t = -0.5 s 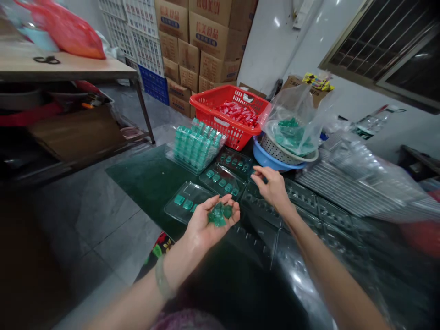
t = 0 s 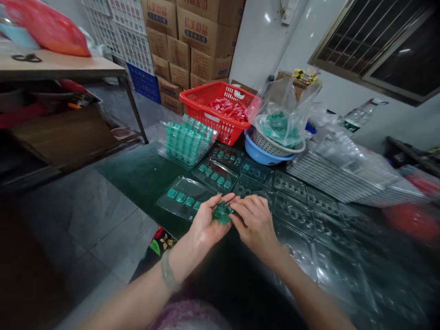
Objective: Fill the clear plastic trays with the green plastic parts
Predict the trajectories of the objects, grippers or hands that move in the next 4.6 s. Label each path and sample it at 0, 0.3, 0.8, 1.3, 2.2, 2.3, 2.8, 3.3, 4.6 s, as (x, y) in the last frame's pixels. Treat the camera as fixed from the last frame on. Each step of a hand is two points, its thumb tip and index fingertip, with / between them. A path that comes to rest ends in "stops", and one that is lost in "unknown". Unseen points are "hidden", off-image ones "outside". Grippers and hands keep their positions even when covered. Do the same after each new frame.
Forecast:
handful of green plastic parts: (221, 213) (227, 226) (223, 226) (224, 233) (227, 222) (225, 222) (218, 232) (212, 228) (218, 220)
green plastic part: hidden (242, 206) (237, 211) (239, 215) (243, 216) (241, 217) (249, 193) (252, 168) (252, 170)
left hand: (224, 195)/(231, 194) (237, 207)/(240, 204) (236, 209)/(238, 212) (237, 213)/(237, 221) (243, 223)/(241, 225) (242, 222)/(239, 225) (229, 210)/(233, 213) (223, 210)/(229, 212) (220, 202)/(229, 203)
right hand: (235, 213)/(229, 209) (248, 209)/(246, 203) (241, 215)/(238, 206) (239, 222)/(242, 219) (246, 218)/(244, 213) (246, 219)/(243, 213) (253, 196)/(252, 190) (253, 169)/(251, 167) (224, 236)/(218, 224)

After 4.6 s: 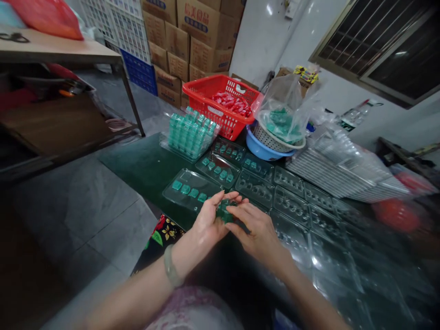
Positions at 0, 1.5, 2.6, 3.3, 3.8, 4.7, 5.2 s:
handful of green plastic parts: (224, 210) (227, 223) hidden hidden hidden (227, 226) (217, 203)
green plastic part: hidden (245, 220) (245, 221) (261, 168) stops
left hand: (226, 193)/(235, 194) (244, 223)/(244, 216) (250, 222)/(249, 226) (238, 208)/(237, 215) (239, 208)/(239, 217) (238, 211)/(241, 218) (220, 189)/(229, 187)
right hand: (231, 224)/(225, 213) (250, 226)/(250, 226) (252, 227)/(248, 220) (262, 166)/(264, 167) (257, 166)/(260, 168) (258, 168)/(256, 168) (254, 171)/(252, 163)

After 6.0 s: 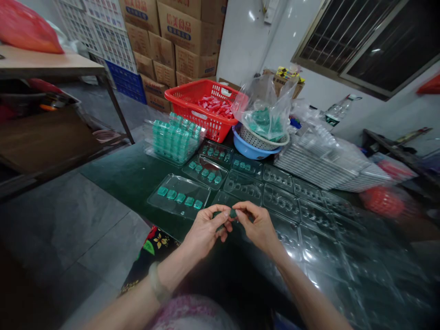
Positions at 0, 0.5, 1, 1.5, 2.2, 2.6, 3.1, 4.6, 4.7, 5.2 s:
handful of green plastic parts: (218, 220) (216, 226) (213, 232) (220, 226) (215, 219) (209, 208) (215, 215) hidden hidden (220, 222)
green plastic part: (232, 213) (230, 213) (230, 217) (234, 211) (253, 168) stops
left hand: (230, 212)/(232, 212) (227, 212)/(233, 208) (226, 215)/(225, 220) (233, 209)/(230, 220) (223, 202)/(229, 206) (213, 193)/(224, 194) (213, 195)/(227, 196) (234, 220)/(234, 225) (235, 221)/(235, 228) (236, 222)/(233, 224)
right hand: (239, 212)/(233, 209) (233, 218)/(232, 214) (233, 220)/(234, 219) (236, 218)/(236, 214) (252, 168)/(253, 169) (255, 166)/(255, 162) (220, 222)/(216, 213) (236, 225)/(230, 222) (238, 226)/(231, 225) (237, 224)/(231, 221)

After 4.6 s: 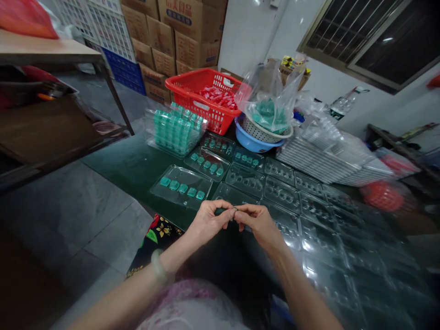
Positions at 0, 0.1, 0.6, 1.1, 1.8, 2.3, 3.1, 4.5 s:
handful of green plastic parts: hidden hidden (222, 211) (225, 211) (228, 211) hidden hidden (208, 213)
green plastic part: (234, 211) (235, 215) (236, 212) (237, 214) (240, 217) (242, 209) (260, 165) (259, 164)
left hand: (236, 209)/(236, 215) (237, 211)/(236, 218) (238, 211)/(235, 213) (236, 220)/(245, 215) (244, 216)/(242, 214) (246, 205)/(245, 207) (234, 202)/(236, 198) (228, 220)/(225, 208)
right hand: (238, 215)/(232, 212) (239, 216)/(232, 215) (239, 214)/(233, 211) (242, 220)/(235, 221) (246, 220)/(242, 214) (249, 209)/(244, 204) (259, 164)/(258, 163) (230, 215)/(225, 210)

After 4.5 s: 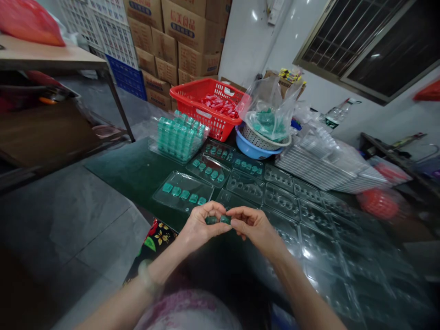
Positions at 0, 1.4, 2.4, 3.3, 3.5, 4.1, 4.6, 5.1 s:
handful of green plastic parts: (212, 220) hidden hidden (205, 215) (202, 214) (199, 221) hidden hidden
green plastic part: (225, 219) (233, 222) (228, 221) (233, 182) stops
green plastic part: hidden hidden hidden hidden hidden hidden (197, 211) (217, 214)
left hand: (231, 227)/(228, 215) (233, 224)/(226, 230) (228, 215)/(227, 215) (214, 201)/(218, 204) (209, 199)/(215, 202) (208, 208)/(211, 207) (191, 193)/(205, 198) (207, 197)/(223, 200)
right hand: (233, 222)/(228, 217) (235, 223)/(238, 223) (229, 227)/(228, 223) (232, 182)/(235, 183) (233, 181)/(233, 180) (235, 183)/(233, 184) (221, 198)/(215, 197) (223, 216)/(218, 210)

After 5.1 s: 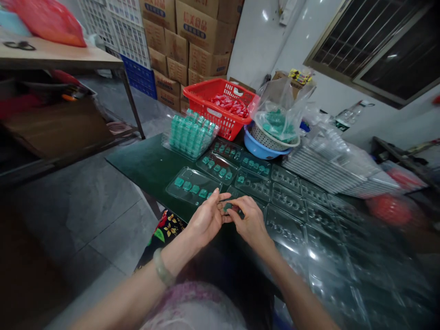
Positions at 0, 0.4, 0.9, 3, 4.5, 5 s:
green plastic part: (228, 207) (253, 185) (248, 181) stops
clear bag of green parts: (278, 115) (278, 115) (278, 115) (304, 104) (288, 116) (288, 116)
handful of green plastic parts: hidden hidden hidden hidden (243, 219) (233, 213)
left hand: (219, 190)/(233, 195) (224, 194)/(232, 196) (226, 197)/(231, 199) unknown
right hand: (232, 210)/(228, 204) (256, 187)/(255, 183) (249, 182)/(247, 183) (339, 96)/(329, 97) (275, 213)/(274, 213) (254, 201)/(253, 201)

